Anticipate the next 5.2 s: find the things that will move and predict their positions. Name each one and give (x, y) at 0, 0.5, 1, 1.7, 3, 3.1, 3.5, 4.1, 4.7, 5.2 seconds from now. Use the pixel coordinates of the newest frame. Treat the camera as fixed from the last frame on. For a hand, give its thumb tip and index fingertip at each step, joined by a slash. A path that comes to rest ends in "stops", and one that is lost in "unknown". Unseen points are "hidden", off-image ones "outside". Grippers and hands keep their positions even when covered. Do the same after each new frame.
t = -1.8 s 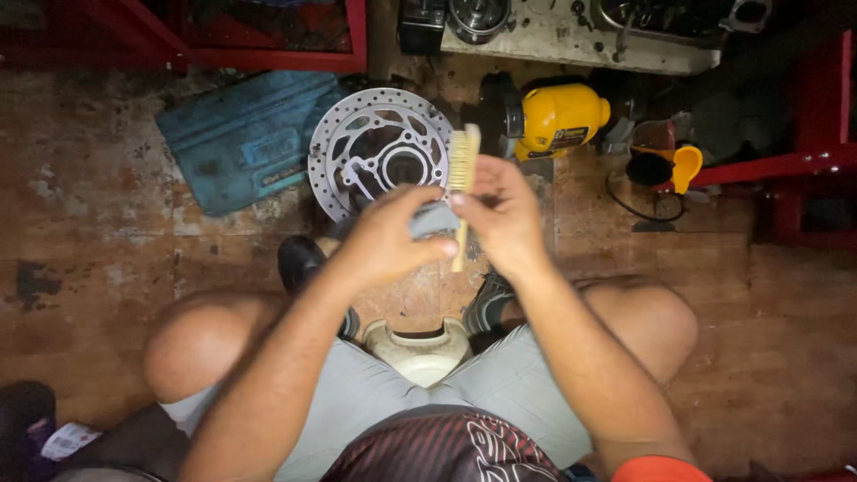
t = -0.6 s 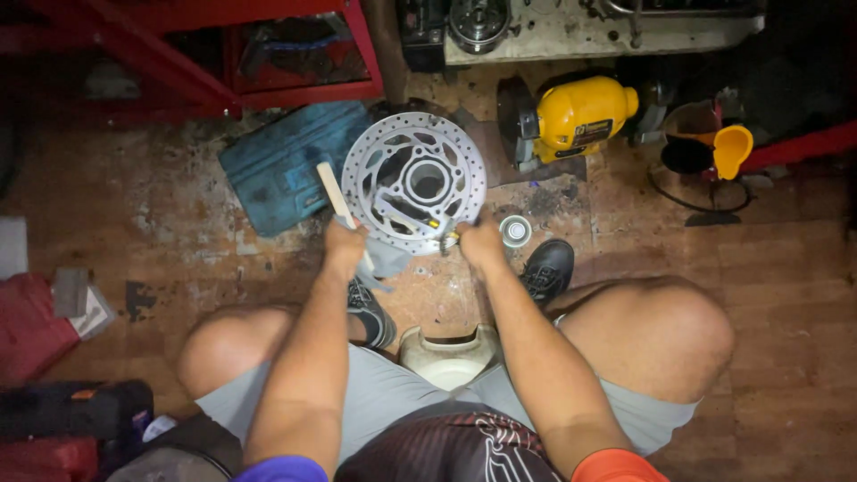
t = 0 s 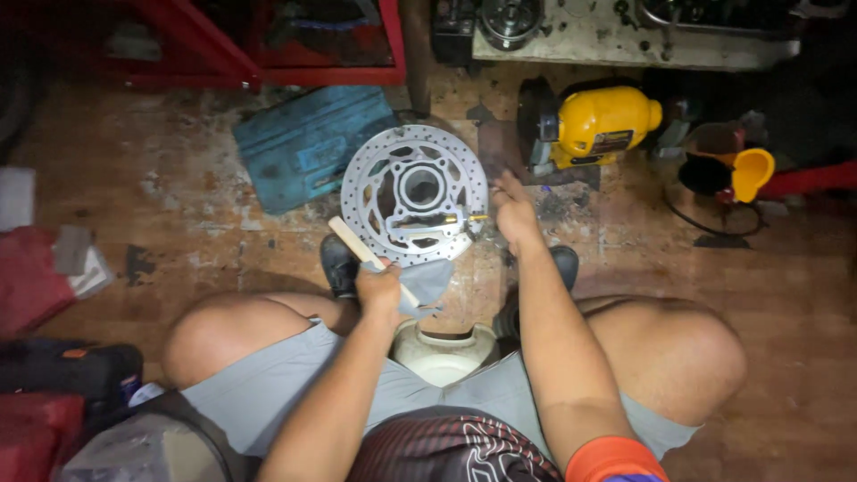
wooden-handled wire brush: (372, 261) (270, 88) (280, 55) (303, 72) (323, 71) (324, 70) (325, 68) (330, 63) (329, 60) (339, 88)
small grey rag: (423, 283) (272, 118) (279, 93) (301, 96) (319, 100) (318, 99) (319, 98) (321, 101) (320, 99) (326, 124)
teal and purple spray can: (520, 228) (517, 225) (499, 209) (479, 268) (439, 227) (441, 232) (464, 239) (462, 217) (533, 185) (512, 201)
left hand: (400, 263)/(393, 262) (297, 116)/(289, 109) (297, 90)/(292, 84) (308, 98)/(304, 94) (326, 100)/(313, 93) (327, 102)/(314, 93) (327, 105)/(319, 92) (331, 104)/(319, 93) (333, 101)/(326, 95) (344, 126)/(321, 106)
right hand: (494, 191)/(501, 173) (503, 239)/(528, 210) (545, 224)/(596, 139) (476, 260)/(491, 198) (419, 242)/(422, 206) (420, 247)/(421, 211) (446, 247)/(446, 213) (438, 217)/(438, 179) (523, 185)/(562, 145) (526, 190)/(560, 156)

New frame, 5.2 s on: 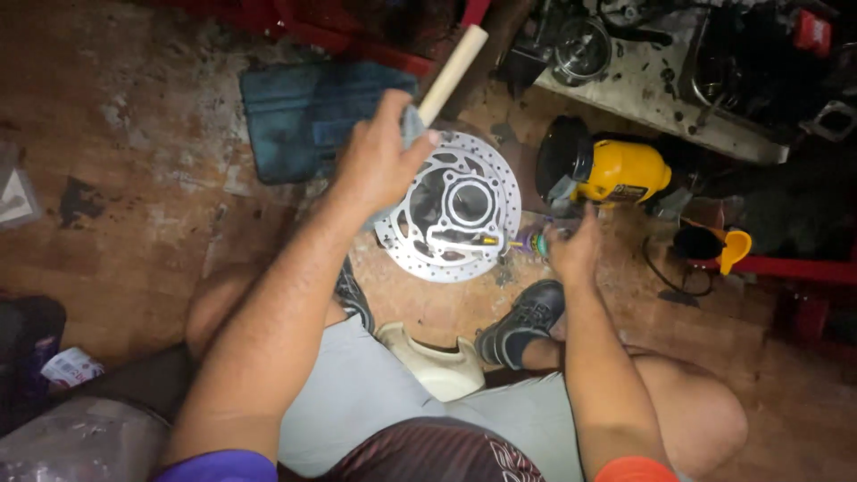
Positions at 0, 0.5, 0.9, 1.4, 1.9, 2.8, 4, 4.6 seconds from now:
wooden-handled wire brush: (439, 94) (518, 202) (549, 247) (492, 234) (468, 237) (477, 247) (461, 240) (533, 258)
small grey rag: (411, 127) (474, 226) (424, 243) (362, 251) stops
left hand: (434, 136)/(409, 105) (490, 245)/(493, 202) (435, 277)/(424, 216) (442, 261)/(436, 223) (437, 257)/(430, 234) (439, 267)/(433, 226) (433, 259)/(426, 227) (436, 270)/(433, 225)
right hand: (551, 226)/(591, 203) (538, 200)/(522, 186) (537, 218)/(557, 196) (463, 242)/(456, 227) (440, 238)/(430, 219) (449, 252)/(437, 238) (425, 242)/(419, 237) (508, 261)/(497, 247)

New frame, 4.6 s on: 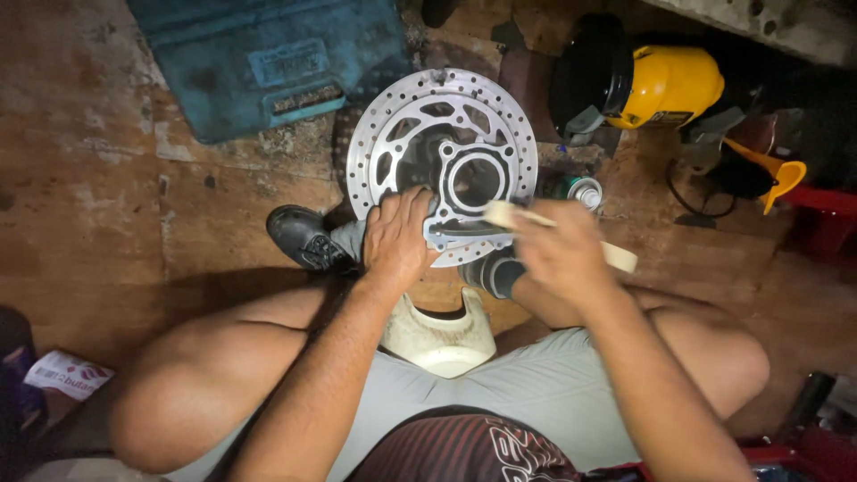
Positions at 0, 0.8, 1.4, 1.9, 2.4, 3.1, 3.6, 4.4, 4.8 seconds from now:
wooden-handled wire brush: (560, 237) (511, 225) (520, 252) (477, 217) (483, 232) (475, 232) (503, 223) (576, 174) (530, 193)
left hand: (439, 244)/(431, 193) (440, 245)/(430, 198) (436, 244)/(431, 194) (430, 239)/(428, 213) (428, 240)/(427, 207) (425, 236)/(425, 208) (433, 234)/(429, 195) (428, 238)/(431, 193) (428, 230)/(429, 190)
right hand: (528, 239)/(514, 224) (478, 222)/(459, 210) (484, 240)/(470, 222) (440, 199)/(430, 184) (448, 217)/(435, 199) (439, 227)/(427, 210) (470, 229)/(445, 219) (532, 195)/(517, 189) (523, 180)/(513, 173)

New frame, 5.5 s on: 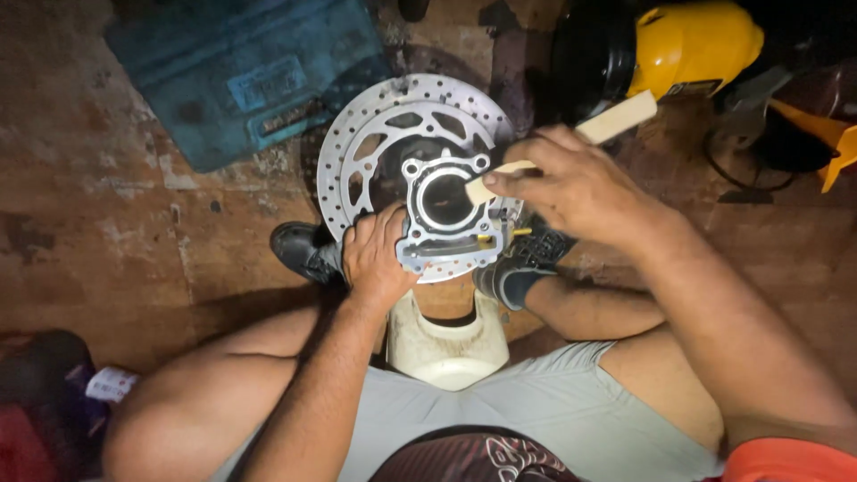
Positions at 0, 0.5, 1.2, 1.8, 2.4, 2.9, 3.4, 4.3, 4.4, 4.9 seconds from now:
wooden-handled wire brush: (560, 149) (562, 155) (522, 190) (507, 202) (510, 197) (511, 205) (558, 150) (525, 195) (561, 155) (543, 182)
right hand: (511, 192)/(501, 189) (490, 192)/(489, 187) (509, 201)/(497, 196) (452, 234)/(445, 225) (463, 249)/(452, 239) (510, 194)/(496, 192) (507, 212)/(503, 211) (491, 193)/(487, 186) (491, 194)/(491, 180) (530, 203)/(516, 196)

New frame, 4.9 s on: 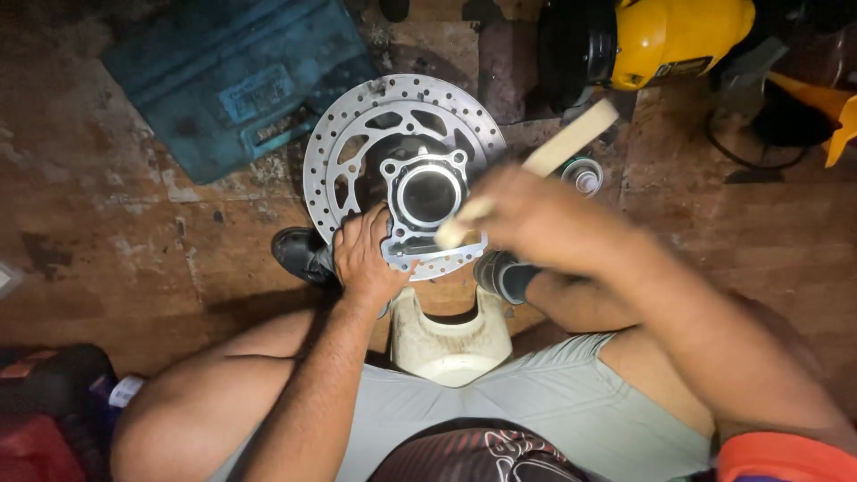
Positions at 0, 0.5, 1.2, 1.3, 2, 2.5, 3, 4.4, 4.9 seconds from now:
wooden-handled wire brush: (526, 174) (499, 190) (564, 195) (566, 268) (435, 382) (228, 244) (169, 186) (121, 117) (94, 94)
small grey rag: (325, 258) (323, 257) (325, 262) (382, 234) (452, 382) (178, 212) (120, 149) (95, 98) (79, 94)
teal and purple spray can: (580, 175) (580, 175) (580, 175) (580, 175) (580, 175) (571, 172) (630, 311) (475, 279) (476, 306)
left hand: (417, 244)/(392, 211) (415, 239)/(391, 210) (412, 257)/(389, 198) (389, 263)/(379, 210) (458, 369)/(450, 322) (249, 211)/(221, 164) (189, 143)/(143, 145) (129, 98)/(74, 71) (117, 104)/(30, 29)
right hand: (515, 195)/(500, 189) (471, 244)/(454, 239) (548, 209)/(571, 156) (569, 237)/(596, 192) (461, 360)/(453, 331) (540, 178)/(596, 156) (675, 315)/(784, 232) (441, 272)/(438, 200) (452, 311)/(435, 243)

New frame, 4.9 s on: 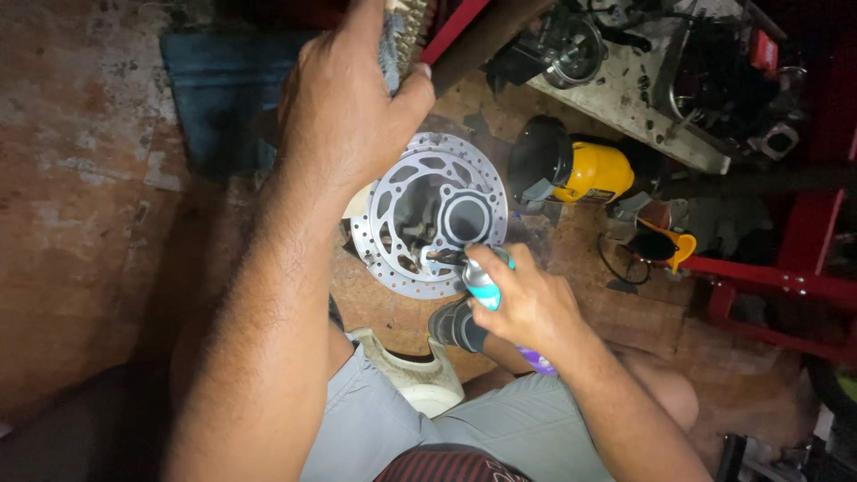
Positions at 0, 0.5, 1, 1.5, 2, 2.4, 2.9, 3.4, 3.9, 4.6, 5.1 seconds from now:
wooden-handled wire brush: (399, 60) (389, 78) (386, 83) (383, 128) (437, 243) (489, 287) (502, 166) (481, 129) (450, 190) (502, 136) (457, 182)
small grey rag: (390, 56) (385, 59) (384, 61) (388, 92) (434, 204) (491, 276) (409, 249) (332, 254) stops
teal and purple spray can: (501, 303) (550, 303) (540, 332) (536, 242) (520, 252) (520, 252) (520, 252) (520, 252) (520, 252) (520, 252) hidden
metal engine cylinder block: (462, 229) (462, 229) (462, 229) (462, 229) (462, 229) (462, 229) (461, 229) (463, 239) (473, 215) (456, 240) (461, 213)
left hand: (419, 70)/(390, 15) (418, 75)/(384, 41) (418, 79)/(380, 53) (427, 117)/(395, 83) (492, 237)/(455, 181) (541, 308)/(511, 193) (427, 292)/(409, 225) (429, 284)/(424, 231) (416, 272)/(408, 247) (410, 261)/(416, 234) (406, 274)/(408, 248)
right hand: (476, 308)/(473, 252) (517, 290)/(527, 235) (512, 322)/(526, 268) (529, 240)/(575, 221) (537, 233)/(560, 210) (503, 250)/(477, 245) (494, 184)/(491, 151) (447, 202)/(428, 185) (420, 263)/(407, 257) (453, 199)/(445, 186) (442, 252)/(418, 253)

